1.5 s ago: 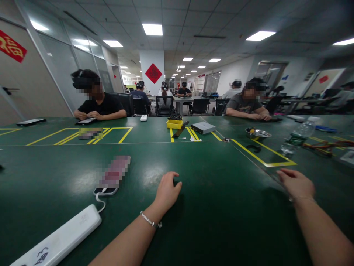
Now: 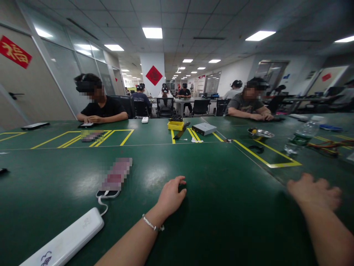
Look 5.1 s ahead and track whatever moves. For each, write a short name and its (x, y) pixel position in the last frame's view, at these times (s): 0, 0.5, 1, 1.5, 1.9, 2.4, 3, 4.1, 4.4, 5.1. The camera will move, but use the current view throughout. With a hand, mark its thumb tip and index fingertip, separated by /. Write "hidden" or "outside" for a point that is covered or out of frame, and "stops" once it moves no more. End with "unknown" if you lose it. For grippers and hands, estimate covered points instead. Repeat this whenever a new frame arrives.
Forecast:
small red USB drive with metal plug: hidden hidden hidden (190, 184) (182, 182) (183, 183) stops
small orange-red USB cap: (320, 197) (320, 197) (320, 197) (320, 197) (320, 197) hidden hidden (193, 182) (192, 181) (189, 183)
left hand: (185, 190)/(185, 178) (185, 190)/(188, 183) (185, 190)/(188, 184) (191, 195)/(189, 186) (183, 185)/(183, 184) (185, 185)/(184, 185) (184, 185)/(184, 180) (186, 184)/(187, 182) (187, 186)/(188, 182) (185, 185)/(184, 183)

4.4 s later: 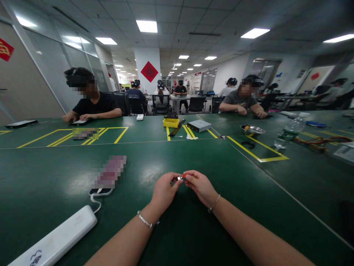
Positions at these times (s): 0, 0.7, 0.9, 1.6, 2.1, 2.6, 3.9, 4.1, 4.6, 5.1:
small red USB drive with metal plug: (180, 178) (177, 178) (177, 178) hidden hidden hidden hidden (297, 185) hidden hidden
small orange-red USB cap: (184, 176) (182, 177) (181, 177) (184, 177) hidden hidden hidden (280, 174) stops
left hand: (181, 181)/(182, 178) (179, 180)/(178, 178) (178, 180)/(177, 179) (182, 178)/(186, 185) (183, 182)/(186, 189) (181, 180)/(187, 185) (175, 179)/(177, 176) (177, 183)/(180, 174) (179, 187)/(184, 178) (179, 186)/(183, 181)
right hand: (186, 176)/(185, 175) (183, 181)/(179, 174) (180, 186)/(177, 174) (184, 180)/(181, 176) (184, 184)/(178, 180) (182, 186)/(179, 187) (264, 169)/(268, 166) (210, 169)/(208, 161) (264, 167)/(274, 165) (280, 177)/(282, 176)

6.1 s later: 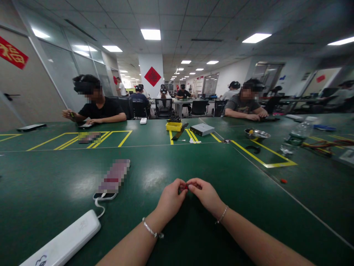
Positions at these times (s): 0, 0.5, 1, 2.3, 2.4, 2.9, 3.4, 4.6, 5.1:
small red USB drive with metal plug: (184, 187) (181, 181) stops
small orange-red USB cap: (283, 181) (283, 181) hidden (189, 178) (189, 178) (188, 180) (188, 180) (185, 181) (183, 179)
left hand: (185, 190)/(187, 188) (180, 184)/(181, 183) (177, 178)/(180, 186) (181, 182)/(179, 179) (180, 181)/(180, 180) (180, 181)/(181, 181) (182, 183)/(182, 181) stops
right hand: (188, 187)/(185, 185) (235, 171)/(236, 165) unknown

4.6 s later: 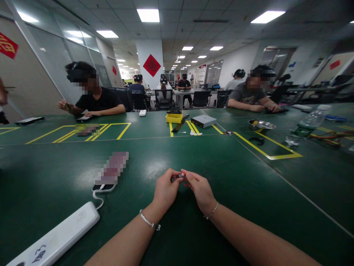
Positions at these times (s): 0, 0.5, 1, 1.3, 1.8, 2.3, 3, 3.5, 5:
small red USB drive with metal plug: (180, 175) (178, 174) (208, 157) (226, 162) (263, 171) (303, 181) hidden hidden hidden
small orange-red USB cap: (184, 174) (182, 172) (208, 155) (227, 159) (263, 168) (303, 178) hidden hidden hidden
left hand: (181, 178)/(182, 176) (180, 177)/(180, 174) (181, 179)/(178, 167) (179, 177)/(179, 172) (180, 178)/(181, 175) (180, 179)/(181, 168) (182, 181)/(182, 172) (181, 180)/(183, 174) (176, 168)/(180, 168)
right hand: (187, 173)/(181, 171) (185, 175)/(181, 170) (211, 155)/(210, 153) (275, 155)/(279, 157) (288, 174)/(297, 178) (194, 178)/(192, 164) unknown

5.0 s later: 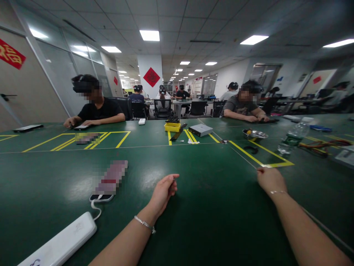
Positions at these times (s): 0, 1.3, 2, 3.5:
small red USB drive with metal plug: hidden (178, 182) (177, 180) (291, 187)
small orange-red USB cap: hidden (185, 181) (180, 179) (288, 185)
left hand: (175, 177)/(178, 176) (179, 183)/(180, 177) (177, 183)/(178, 180) (177, 188)/(179, 182)

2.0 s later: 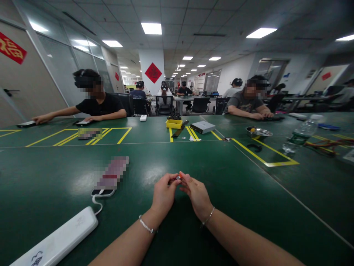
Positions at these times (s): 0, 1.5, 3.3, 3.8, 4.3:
small red USB drive with metal plug: (178, 177) (296, 187) hidden hidden hidden
small orange-red USB cap: (181, 176) (294, 185) (294, 185) (294, 185) hidden
left hand: (178, 180)/(179, 177) (178, 185)/(181, 179) (181, 188)/(185, 182) (185, 183)/(188, 181) (177, 175)/(179, 177)
right hand: (185, 175)/(179, 173) (255, 168)/(259, 161) (272, 170)/(272, 173) (182, 189)/(175, 180) (278, 177)/(278, 172)

